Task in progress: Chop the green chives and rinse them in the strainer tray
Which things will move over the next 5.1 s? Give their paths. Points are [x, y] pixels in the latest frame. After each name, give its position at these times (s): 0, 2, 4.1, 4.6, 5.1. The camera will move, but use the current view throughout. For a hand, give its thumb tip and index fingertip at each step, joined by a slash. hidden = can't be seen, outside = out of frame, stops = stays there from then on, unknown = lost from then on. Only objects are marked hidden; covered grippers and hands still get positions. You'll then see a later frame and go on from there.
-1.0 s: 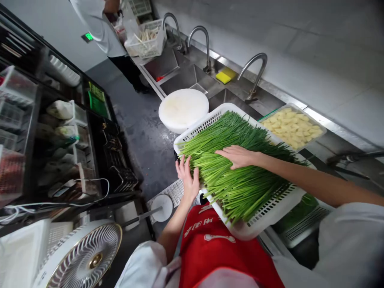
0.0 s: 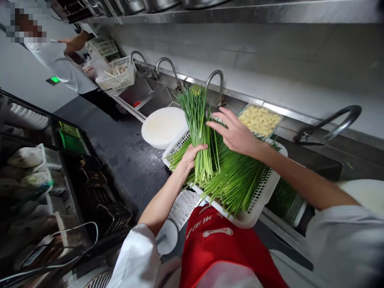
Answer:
bunch of green chives: [199, 136] outside outside outside outside
left hand: [209, 146]/[205, 145] outside unknown
right hand: [217, 139]/[209, 124] outside outside unknown

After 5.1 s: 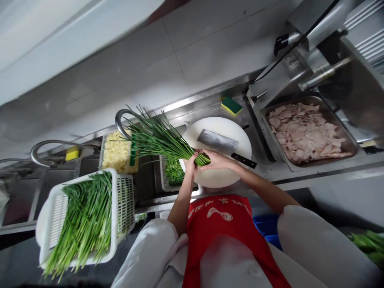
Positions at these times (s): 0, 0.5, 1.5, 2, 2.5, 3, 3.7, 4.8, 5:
bunch of green chives: [168, 144] [161, 158] outside [123, 272] [169, 164] [185, 163] [188, 164] [191, 164] [192, 163]
left hand: [198, 153]/[196, 151] [184, 163]/[184, 162] outside unknown
right hand: [203, 165]/[200, 152] [225, 167]/[222, 166] outside unknown

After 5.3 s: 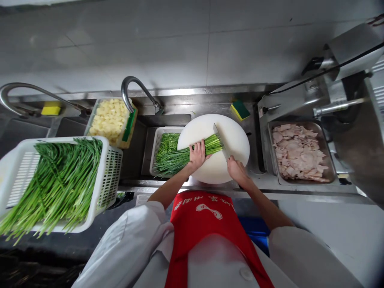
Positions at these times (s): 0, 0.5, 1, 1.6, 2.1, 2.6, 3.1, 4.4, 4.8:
bunch of green chives: [189, 154] [189, 154] [187, 156] [184, 159] [189, 162] stops
black-handled steel cleaver: [223, 144] [227, 143] [216, 149] [211, 138] [240, 137] [243, 146] [244, 147] hidden hidden
left hand: [211, 152]/[203, 138] [210, 151]/[202, 140] [210, 151]/[203, 140] [209, 155]/[204, 143] [216, 141]/[205, 129] [217, 152]/[223, 136] [214, 135]/[218, 132] unknown
right hand: [229, 159]/[230, 160] [232, 162]/[233, 164] [224, 166]/[226, 168] [216, 151]/[218, 153] [244, 152]/[246, 156] [246, 159]/[247, 163] [247, 160]/[247, 164] unknown

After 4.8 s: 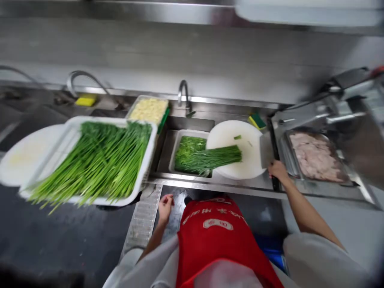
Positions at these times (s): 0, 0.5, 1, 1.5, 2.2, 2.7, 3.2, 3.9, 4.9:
bunch of green chives: [211, 158] [211, 158] [211, 158] [211, 158] [211, 158] [211, 158] [211, 158] [217, 155] [221, 157]
black-handled steel cleaver: hidden [272, 156] [273, 158] [271, 160] [264, 156] [182, 205] [229, 193] [256, 150] [240, 140]
few small chive scraps: [238, 138] [243, 136] [251, 146] [250, 146] hidden hidden hidden hidden hidden
left hand: [172, 191]/[172, 194] [246, 134]/[246, 134] [257, 151]/[252, 143] [259, 156]/[254, 148] [270, 145]/[265, 138] [161, 206]/[159, 203] [135, 201]/[140, 204] [242, 156]/[234, 144] [243, 149]/[236, 142]

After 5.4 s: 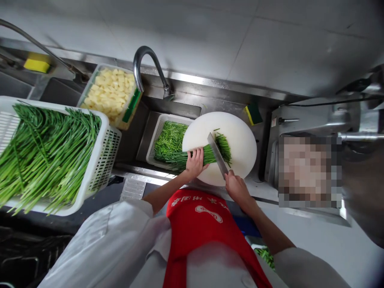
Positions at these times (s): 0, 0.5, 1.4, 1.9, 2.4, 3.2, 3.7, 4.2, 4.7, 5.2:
bunch of green chives: [201, 156] [202, 154] [209, 152] [213, 149] [213, 149] [214, 148] stops
black-handled steel cleaver: [219, 158] [215, 149] [217, 148] [202, 147] [203, 153] [201, 150] [192, 152] [199, 151] [190, 153] [253, 155]
left hand: [209, 162]/[203, 146] [205, 165]/[195, 146] [206, 165]/[194, 147] [201, 163]/[197, 150] [200, 164]/[189, 151] [199, 165]/[191, 153] [196, 166]/[196, 162] [197, 168]/[194, 163] [194, 166]/[196, 166] [214, 167]/[210, 147]
right hand: [226, 174]/[227, 176] [222, 168]/[224, 169] [222, 167]/[225, 168] [210, 163]/[212, 165] [213, 170]/[216, 171] [210, 168]/[214, 169] [202, 167]/[205, 169] [210, 168]/[213, 169] [202, 167]/[205, 168] [253, 172]/[256, 175]

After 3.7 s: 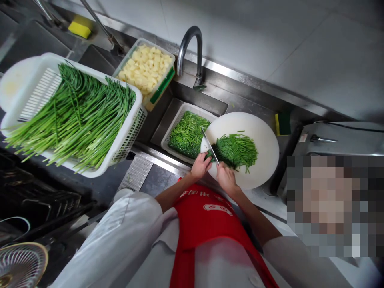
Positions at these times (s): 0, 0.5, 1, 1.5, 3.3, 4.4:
bunch of green chives: [234, 150] [236, 150] [234, 150] [237, 151] [243, 149] [243, 154]
black-handled steel cleaver: [211, 148] [220, 148] [210, 148] [275, 166] [260, 168] [253, 167]
left hand: [212, 163]/[212, 159] [213, 165]/[211, 159] [210, 163]/[211, 162] [230, 168]/[231, 147] [202, 130]/[202, 124] [245, 174]/[252, 156]
right hand: [219, 166]/[220, 168] [227, 169]/[230, 170] [219, 165]/[221, 167] [272, 183]/[273, 187] [259, 184]/[260, 190] [244, 178]/[245, 184]

